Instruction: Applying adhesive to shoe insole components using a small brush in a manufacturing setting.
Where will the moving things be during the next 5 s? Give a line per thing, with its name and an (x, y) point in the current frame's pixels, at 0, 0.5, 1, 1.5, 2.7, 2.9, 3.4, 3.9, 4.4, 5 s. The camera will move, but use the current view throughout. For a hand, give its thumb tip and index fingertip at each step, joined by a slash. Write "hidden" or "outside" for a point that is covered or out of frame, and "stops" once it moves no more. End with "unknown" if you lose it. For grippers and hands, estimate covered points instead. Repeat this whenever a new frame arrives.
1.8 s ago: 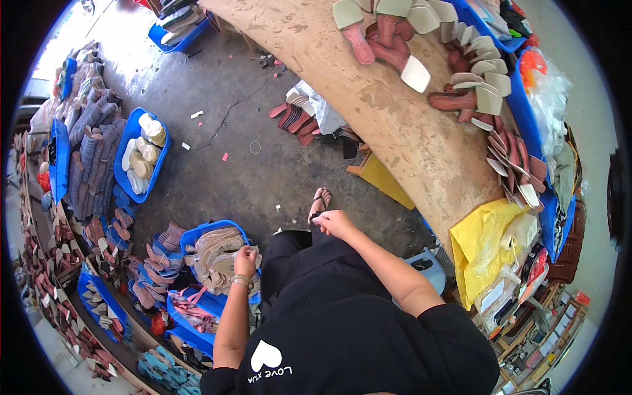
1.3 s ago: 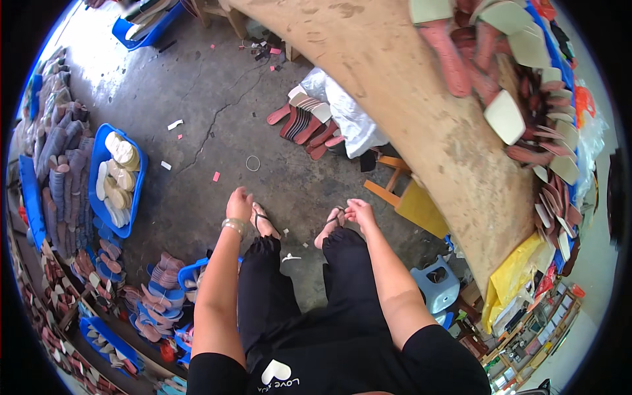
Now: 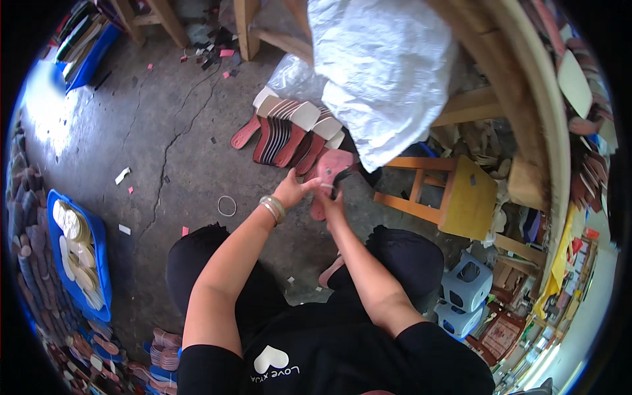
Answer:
stack of pink and black insoles: (332, 176) (388, 261) (563, 300) (571, 244) (566, 229) (570, 228) (570, 216) (576, 229) stops
white elastic band: (327, 185) (350, 296) (554, 292) (583, 258) hidden hidden hidden hidden hidden hidden
left hand: (317, 181)/(295, 168) (305, 333)/(341, 254) (604, 269)/(589, 252) (602, 227)/(592, 232) (592, 215)/(595, 200) (580, 236)/(591, 204) (574, 204)/(568, 166) (489, 314)/(508, 307) (259, 145)/(245, 136) (278, 130)/(256, 130)
right hand: (319, 193)/(336, 181) (340, 317)/(363, 277) (546, 308)/(552, 308) (570, 278)/(566, 278) unknown

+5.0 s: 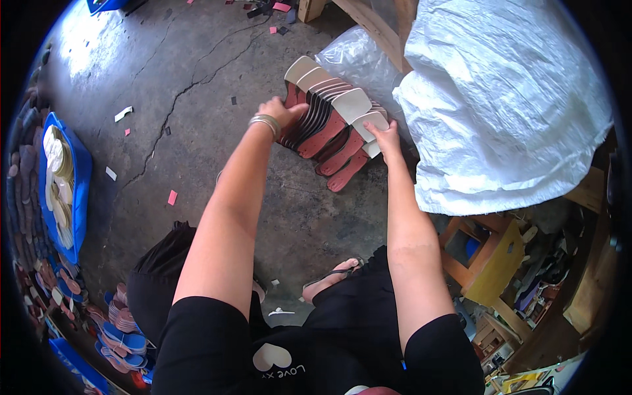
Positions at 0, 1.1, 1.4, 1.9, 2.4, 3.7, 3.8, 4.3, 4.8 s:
bunch of red insoles with white toe pads: (329, 123) (293, 175) (304, 169) (308, 165) (290, 222) hidden (568, 349) (561, 326) (564, 327)
left hand: (305, 111)/(278, 104) (271, 176)/(279, 178) (297, 182)/(291, 171) (304, 176)/(300, 173) (296, 242)/(285, 241) unknown
right hand: (361, 126)/(378, 117) (303, 161)/(309, 153) (318, 154)/(342, 134) (336, 139)/(328, 149) (332, 189)/(314, 199) unknown

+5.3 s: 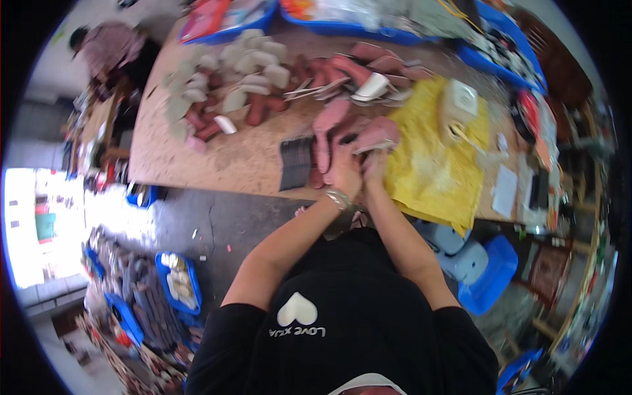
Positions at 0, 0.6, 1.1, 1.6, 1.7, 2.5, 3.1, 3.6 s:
single red insole: (302, 71) (302, 71) (302, 71) (302, 71) (302, 71) (306, 63) (302, 64) (301, 52)
left hand: (359, 158)/(357, 143) (354, 134)/(336, 119) (364, 143)/(361, 132) (318, 87)/(316, 80) (320, 75)/(322, 68) (309, 72)/(309, 70) (311, 84)/(309, 85) (307, 44)/(297, 49)
right hand: (382, 148)/(377, 142) (381, 117)/(397, 119) (372, 182)/(392, 156) (378, 187)/(395, 164) (378, 187)/(396, 165) (385, 211)/(396, 198) (384, 206)/(391, 192) (389, 200)/(396, 187)

